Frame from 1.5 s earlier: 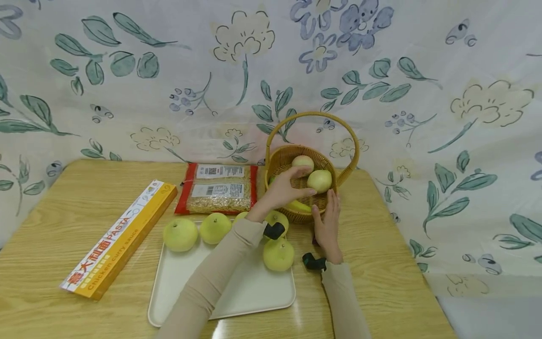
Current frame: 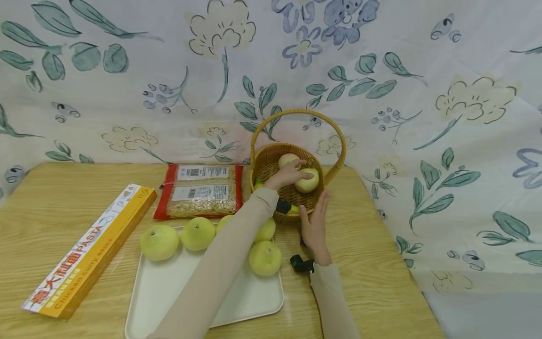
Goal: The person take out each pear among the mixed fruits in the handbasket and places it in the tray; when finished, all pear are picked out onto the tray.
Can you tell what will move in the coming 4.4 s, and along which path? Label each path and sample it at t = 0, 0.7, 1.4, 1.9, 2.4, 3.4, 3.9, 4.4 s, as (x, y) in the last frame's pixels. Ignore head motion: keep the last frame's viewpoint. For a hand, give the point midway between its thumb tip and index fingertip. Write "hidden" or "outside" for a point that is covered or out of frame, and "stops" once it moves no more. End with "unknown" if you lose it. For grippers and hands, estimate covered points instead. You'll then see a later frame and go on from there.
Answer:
pale yellow-green pear: (307, 180) (307, 192) (306, 182) (286, 181) (255, 211) (225, 266) (234, 266) (233, 263)
left hand: (304, 168) (307, 183) (307, 180) (287, 177) (257, 207) (228, 264) (233, 266) (233, 261)

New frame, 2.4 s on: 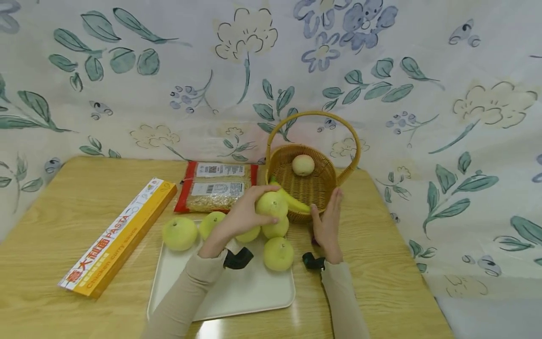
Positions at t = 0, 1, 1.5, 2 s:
pale yellow-green pear: (272, 207) (241, 258) (249, 260) (249, 257)
left hand: (274, 204) (245, 256) (249, 259) (249, 255)

